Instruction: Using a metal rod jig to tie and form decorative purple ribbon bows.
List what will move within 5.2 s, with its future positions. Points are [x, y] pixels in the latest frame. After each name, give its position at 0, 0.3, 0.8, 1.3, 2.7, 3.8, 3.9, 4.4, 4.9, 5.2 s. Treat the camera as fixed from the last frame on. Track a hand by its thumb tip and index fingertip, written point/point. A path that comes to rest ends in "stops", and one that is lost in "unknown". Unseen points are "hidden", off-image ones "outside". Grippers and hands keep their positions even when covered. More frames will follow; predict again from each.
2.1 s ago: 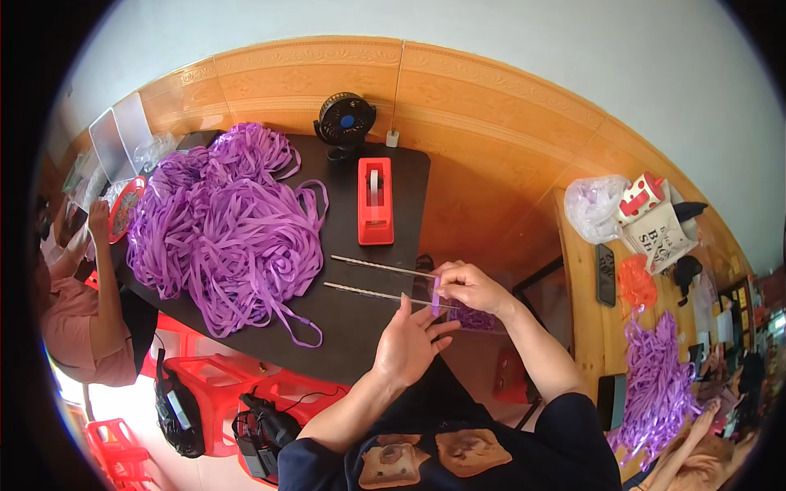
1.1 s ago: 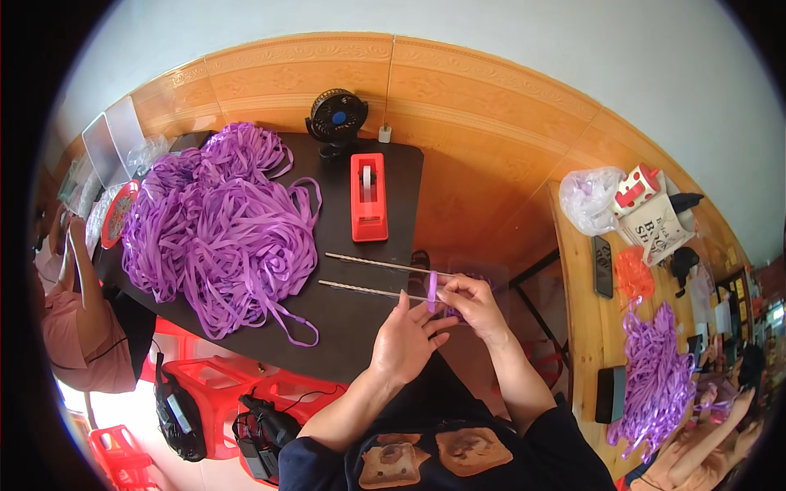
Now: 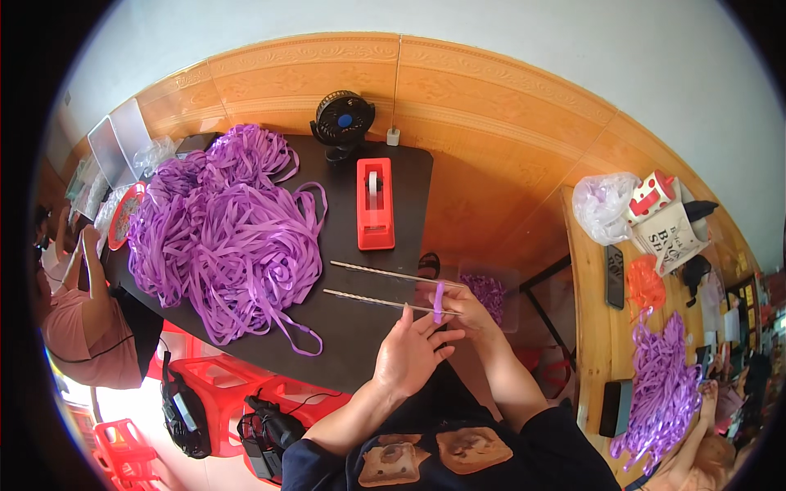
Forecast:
right hand: [432, 301]/[421, 297] [455, 296]/[447, 276] [441, 297]/[446, 265] [441, 298]/[436, 271] [441, 293]/[450, 269] [444, 290]/[446, 279] [446, 290]/[448, 281] [446, 296]/[450, 288] stops

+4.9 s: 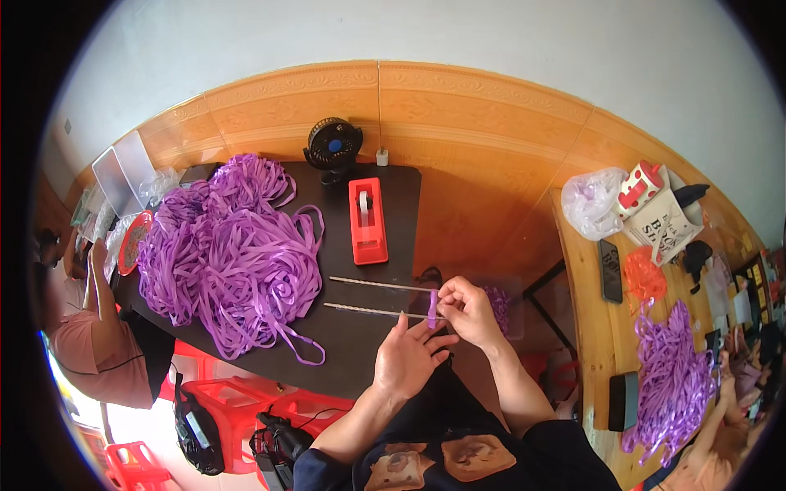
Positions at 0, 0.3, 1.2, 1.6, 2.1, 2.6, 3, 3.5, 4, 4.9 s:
purple ribbon loop: [305, 347] [305, 347] [305, 347] [305, 347] [305, 347] [351, 347] [434, 377] [457, 335] [447, 304] [433, 316]
left hand: [400, 313]/[442, 316] [403, 313]/[443, 315] [405, 314]/[444, 316] [427, 328]/[441, 321] [357, 389]/[361, 373] [404, 387]/[404, 384] [421, 387]/[423, 389] [454, 356]/[463, 352] [448, 338]/[455, 330] [435, 340]/[442, 332]
right hand: [442, 303]/[445, 296] [445, 302]/[446, 295] [436, 296]/[441, 276] [433, 299]/[444, 276] [516, 284]/[525, 276] [436, 362]/[419, 354] [472, 363]/[467, 357] [485, 310]/[482, 306] [448, 275]/[447, 269] [426, 295]/[424, 289]

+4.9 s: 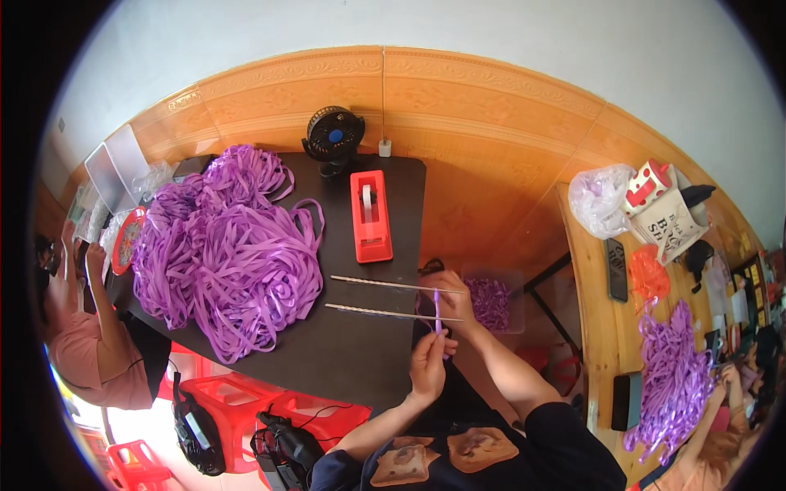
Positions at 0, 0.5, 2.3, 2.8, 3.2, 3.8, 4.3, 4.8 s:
purple ribbon loop: [437, 314] [436, 347] [428, 349] [425, 348] [427, 348] [429, 346] [432, 353] [453, 348]
left hand: [440, 339]/[446, 331] [440, 412]/[443, 406] [412, 420]/[416, 413] [393, 398]/[389, 404] [393, 400]/[395, 389] [405, 412]/[413, 393] [425, 395]/[434, 383] [445, 322]/[453, 312]
right hand: [430, 292]/[428, 287] [435, 379]/[431, 376] [433, 394]/[439, 394] [436, 396]/[439, 396] [444, 390]/[446, 387] [437, 395]/[441, 388] [429, 420]/[433, 414] [466, 400]/[469, 395]

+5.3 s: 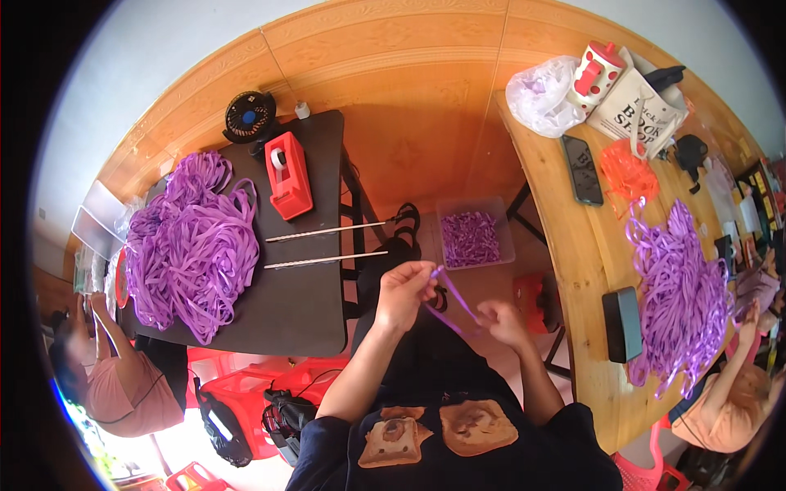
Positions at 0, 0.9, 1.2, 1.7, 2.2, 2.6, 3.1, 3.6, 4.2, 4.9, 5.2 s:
purple ribbon loop: [452, 298] [422, 320] [422, 322] [437, 310] [436, 310] [426, 310] [430, 308] [428, 297] [418, 296] [397, 285] [398, 296]
left hand: [426, 269]/[434, 268] [429, 305]/[439, 316] [433, 310]/[437, 319] [432, 310]/[438, 306] [424, 310]/[430, 298] [425, 304]/[435, 309] [426, 322]/[439, 318] [429, 310]/[442, 303] [407, 315]/[426, 302] [364, 289]/[374, 248] [371, 279]/[373, 233]
right hand: [478, 320]/[480, 311] [434, 300]/[441, 307] [435, 297]/[442, 302] [440, 291]/[446, 299] [439, 286]/[446, 295] [435, 301]/[435, 295] [448, 282]/[448, 281] [443, 279]/[439, 274] [437, 270]/[436, 269] [425, 319]/[430, 320] [428, 350]/[430, 346]

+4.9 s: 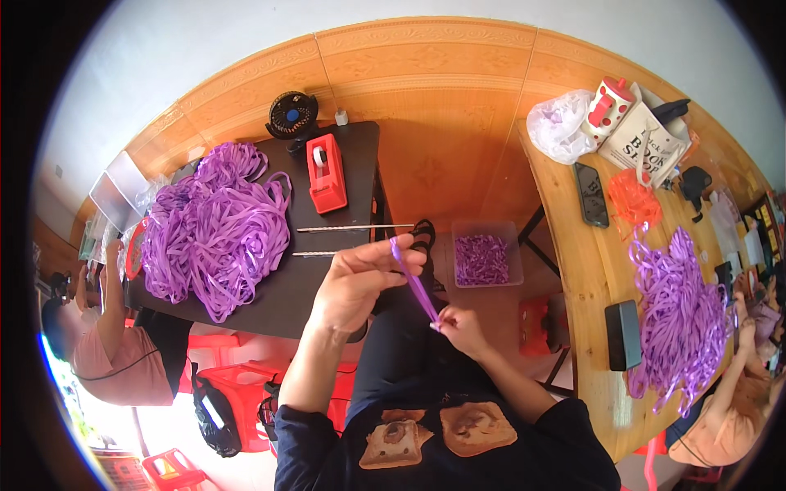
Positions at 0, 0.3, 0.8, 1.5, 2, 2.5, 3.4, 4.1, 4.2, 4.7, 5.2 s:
purple ribbon loop: [416, 284] [416, 294] [418, 299] [436, 322] [433, 323] [434, 327] [440, 319] [413, 241] [401, 238] [408, 261] [400, 298]
left hand: [395, 274]/[407, 239] [398, 270]/[403, 230] [405, 266]/[409, 240] [434, 324]/[444, 317] [437, 326]/[441, 328] [434, 328]/[437, 330] [437, 326]/[439, 327] [414, 267]/[415, 264] [407, 260]/[406, 257] [418, 287]/[418, 284] [398, 342]/[401, 341]
right hand: [436, 324]/[441, 325] [436, 353]/[439, 350] [438, 350]/[443, 348] [445, 319]/[440, 310] [444, 320]/[445, 315] [442, 323]/[445, 316] [455, 295]/[453, 292] [419, 218]/[411, 212] [406, 216]/[398, 211] [400, 267]/[401, 263] [403, 356]/[404, 358]

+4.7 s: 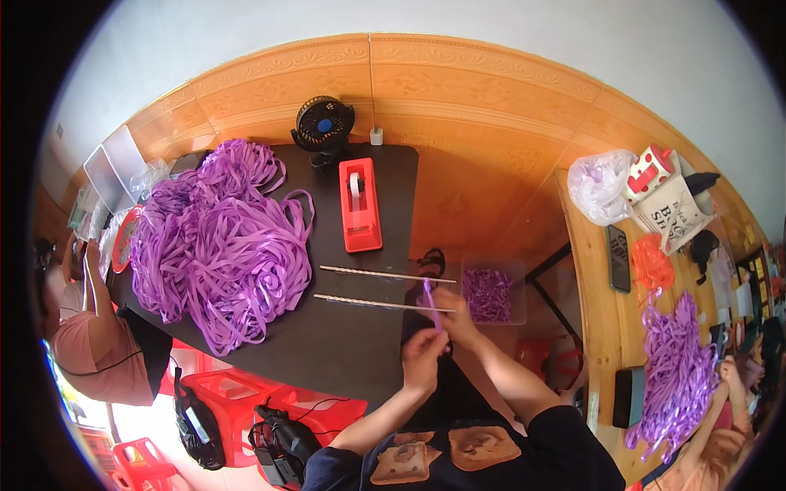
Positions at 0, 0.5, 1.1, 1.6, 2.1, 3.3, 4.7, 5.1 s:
purple ribbon loop: [434, 308] [422, 346] [423, 351] [425, 349] [433, 347] [458, 335] [473, 394] [470, 390]
left hand: [442, 337]/[442, 333] [418, 392]/[421, 391] [416, 405]/[420, 402] [426, 387]/[424, 383] [435, 334]/[432, 329] [452, 312]/[451, 310] [466, 384]/[476, 392] [469, 393]/[473, 397]
right hand: [425, 314]/[425, 309] [417, 402]/[417, 403] [414, 419]/[413, 419] [419, 422]/[419, 423] [433, 421]/[431, 419] [476, 379]/[476, 378] [484, 386]/[479, 381] [480, 392]/[478, 388]

